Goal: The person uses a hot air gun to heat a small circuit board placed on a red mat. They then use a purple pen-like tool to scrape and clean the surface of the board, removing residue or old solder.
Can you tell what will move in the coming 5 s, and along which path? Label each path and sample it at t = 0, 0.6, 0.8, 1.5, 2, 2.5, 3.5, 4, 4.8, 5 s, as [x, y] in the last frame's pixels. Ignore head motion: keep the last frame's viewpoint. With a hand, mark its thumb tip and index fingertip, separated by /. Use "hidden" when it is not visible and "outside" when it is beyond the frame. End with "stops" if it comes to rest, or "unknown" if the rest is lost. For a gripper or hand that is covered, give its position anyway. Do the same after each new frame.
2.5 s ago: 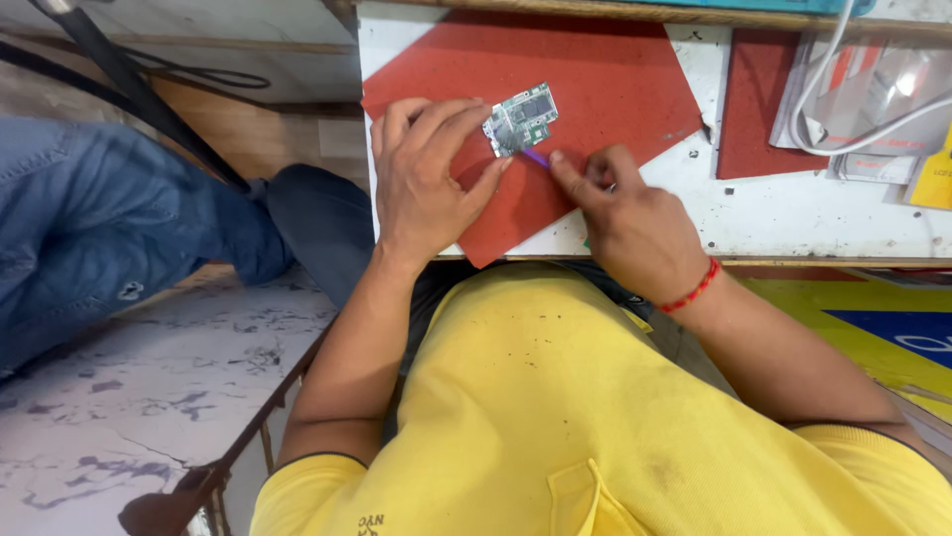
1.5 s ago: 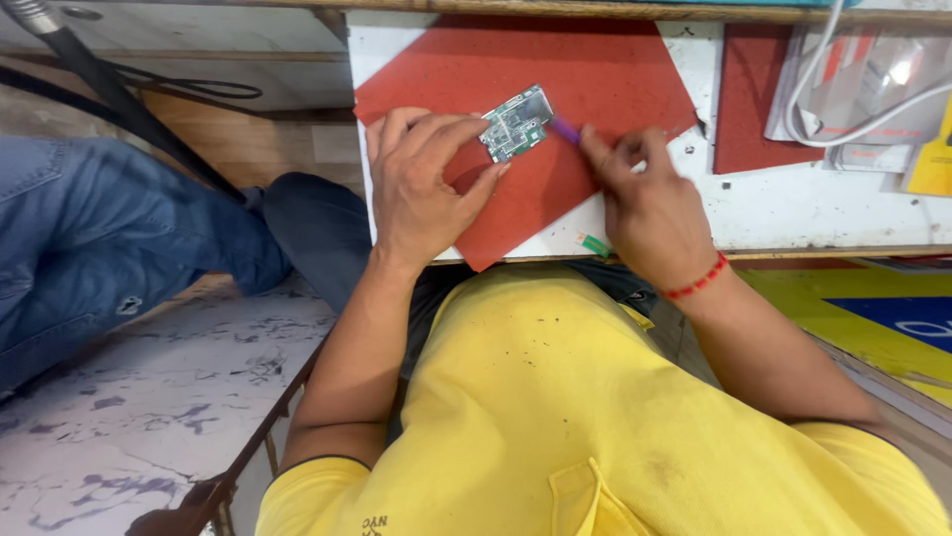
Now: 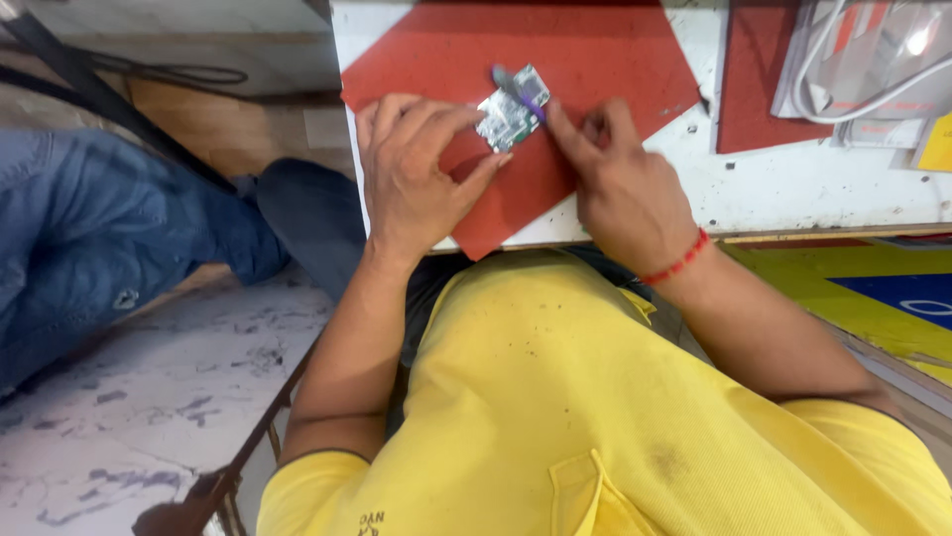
purple toothbrush: [534, 107] [543, 130] [545, 128] [532, 148] [544, 128] [542, 130] [535, 131] [516, 144] [539, 111] [530, 118]
right hand: [599, 171]/[557, 112] [624, 165]/[573, 118] [615, 158]/[569, 110] [600, 184]/[558, 128] [591, 173]/[558, 118] [595, 174]/[558, 121] [585, 182]/[545, 136] [583, 187]/[534, 133] [591, 176]/[543, 125] [588, 185]/[542, 131]

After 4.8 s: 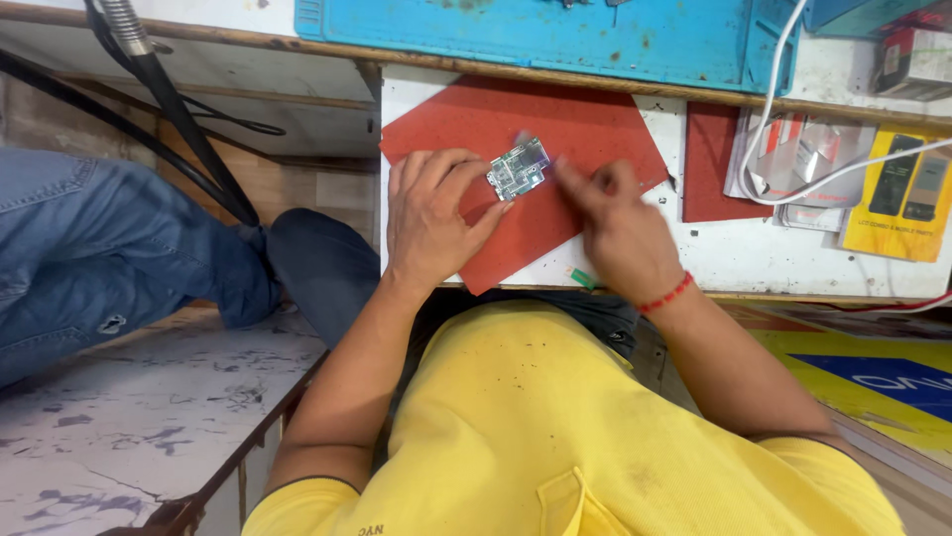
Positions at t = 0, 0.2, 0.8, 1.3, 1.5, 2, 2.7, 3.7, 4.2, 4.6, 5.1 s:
purple toothbrush: [547, 167] [539, 172] [542, 160] [526, 194] [520, 183] [556, 175] [531, 193] [525, 201] [552, 191] [568, 157] [566, 155]
left hand: [505, 205]/[488, 168] [507, 205]/[488, 168] [507, 207]/[490, 169] [506, 206]/[487, 166] [508, 206]/[488, 160] [506, 212]/[487, 170] [507, 244]/[506, 208] [505, 209]/[487, 161] stops
right hand: [587, 225]/[550, 179] [585, 232]/[549, 183] [586, 222]/[554, 177] [578, 234]/[541, 187] [570, 235]/[533, 187] [586, 244]/[554, 195] [578, 235]/[548, 188] [580, 236]/[548, 192] [587, 222]/[561, 177] [600, 226]/[564, 174] [604, 220]/[574, 170]

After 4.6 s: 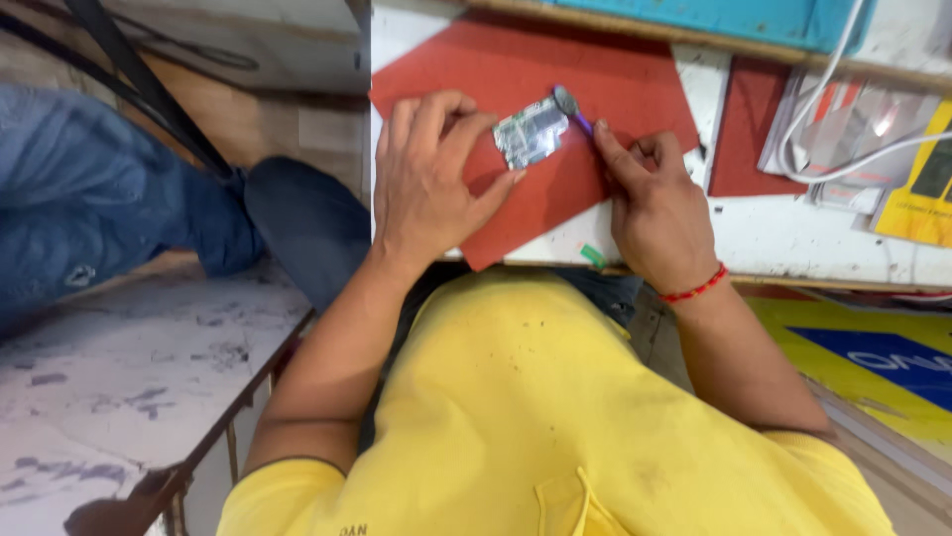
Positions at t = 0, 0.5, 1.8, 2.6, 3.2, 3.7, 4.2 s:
purple toothbrush: [583, 124] [582, 121] [526, 176] [550, 146] [554, 158] outside hidden
small green circuit board: [530, 132] [530, 135] [525, 141] [521, 141] [530, 142] [543, 134] [577, 161]
left hand: [511, 181]/[491, 129] [514, 179]/[493, 132] [510, 185]/[488, 125] [513, 182]/[486, 125] [515, 183]/[488, 125] [520, 189]/[501, 127] [555, 199]/[533, 143]
right hand: [613, 205]/[578, 144] [618, 197]/[589, 140] [595, 211]/[552, 162] [593, 202]/[565, 152] [596, 207]/[564, 157] [311, 521]/outside unknown

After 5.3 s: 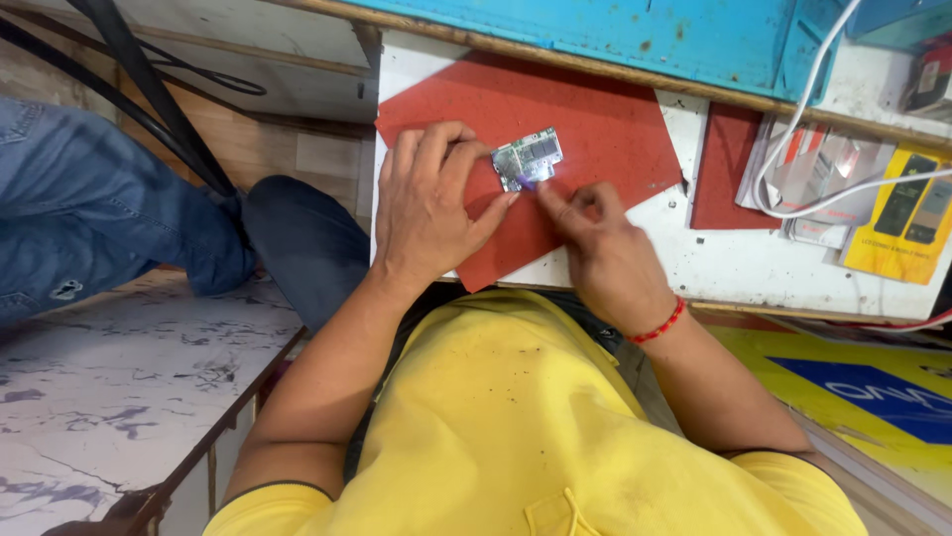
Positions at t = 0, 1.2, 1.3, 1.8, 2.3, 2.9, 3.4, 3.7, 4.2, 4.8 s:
purple toothbrush: [531, 183] [513, 173] [534, 198] [524, 202] [519, 198] [542, 147] [531, 178] stops
left hand: [507, 200]/[484, 154] [506, 205]/[485, 149] [506, 204]/[485, 148] [507, 204]/[488, 159] [508, 204]/[485, 157] [509, 205]/[486, 151] [512, 193]/[439, 129] [517, 212]/[472, 198] [502, 226]/[457, 230] [470, 272]/[431, 265]

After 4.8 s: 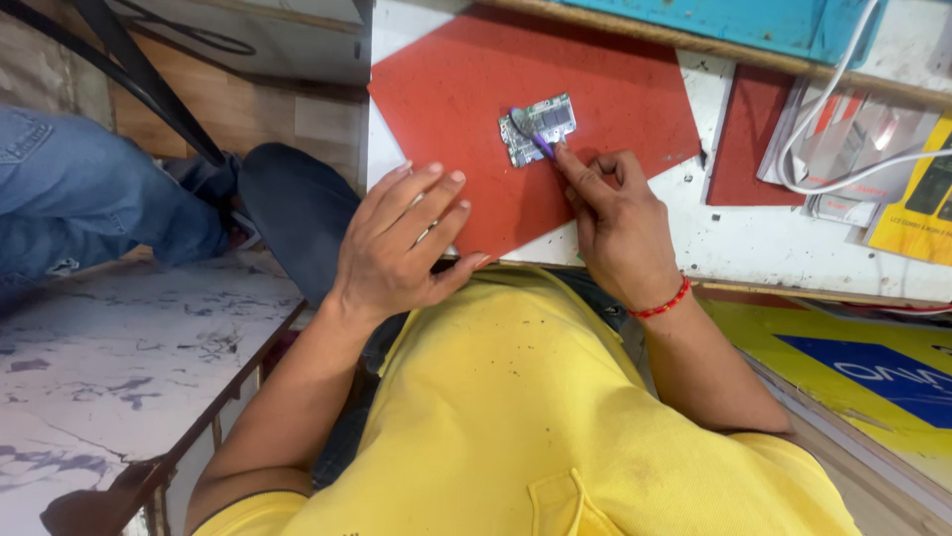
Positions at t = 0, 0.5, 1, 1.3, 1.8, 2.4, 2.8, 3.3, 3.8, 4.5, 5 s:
purple toothbrush: [543, 146] [557, 157] [551, 166] [570, 127] [569, 135] [526, 170] [599, 113] [558, 194] [582, 161] [555, 156] [560, 160]
small green circuit board: [538, 130] [536, 132] [542, 141] [541, 140] [539, 137] [544, 136] [548, 134] [556, 180] [561, 150] [552, 131] [555, 131]
left hand: [473, 252]/[433, 244] [534, 177]/[520, 90] [532, 182]/[523, 103] [530, 181]/[525, 109] [530, 178]/[521, 115] [527, 178]/[519, 105] [529, 179]/[528, 115] [552, 200]/[547, 127] [544, 194]/[541, 131] [536, 169]/[531, 106] [536, 171]/[530, 110]
right hand: [577, 197]/[557, 151] [593, 206]/[570, 153] [596, 211]/[571, 155] [601, 201]/[570, 150] [614, 210]/[584, 151] [598, 209]/[561, 160] [628, 188]/[601, 130] [614, 224]/[571, 171] [620, 218]/[589, 160] [608, 199]/[578, 147] [618, 202]/[590, 151]

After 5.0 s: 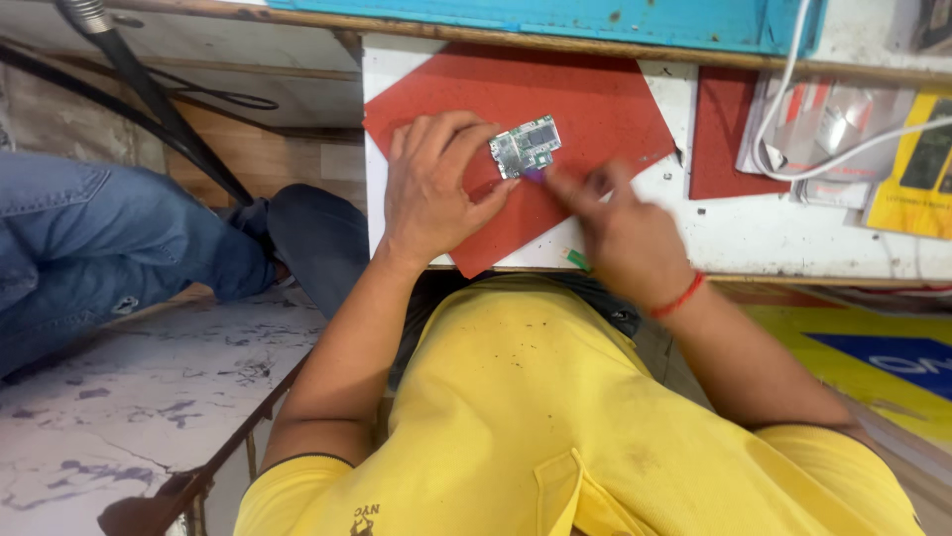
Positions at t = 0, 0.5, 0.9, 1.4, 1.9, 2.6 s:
purple toothbrush: [533, 173] [542, 155] [536, 187] [568, 142] [550, 152] [533, 169]
right hand: [593, 207]/[559, 161] [591, 198]/[548, 161] [583, 206]/[542, 157] [608, 209]/[583, 155] [586, 207]/[555, 162] [589, 208]/[555, 157]

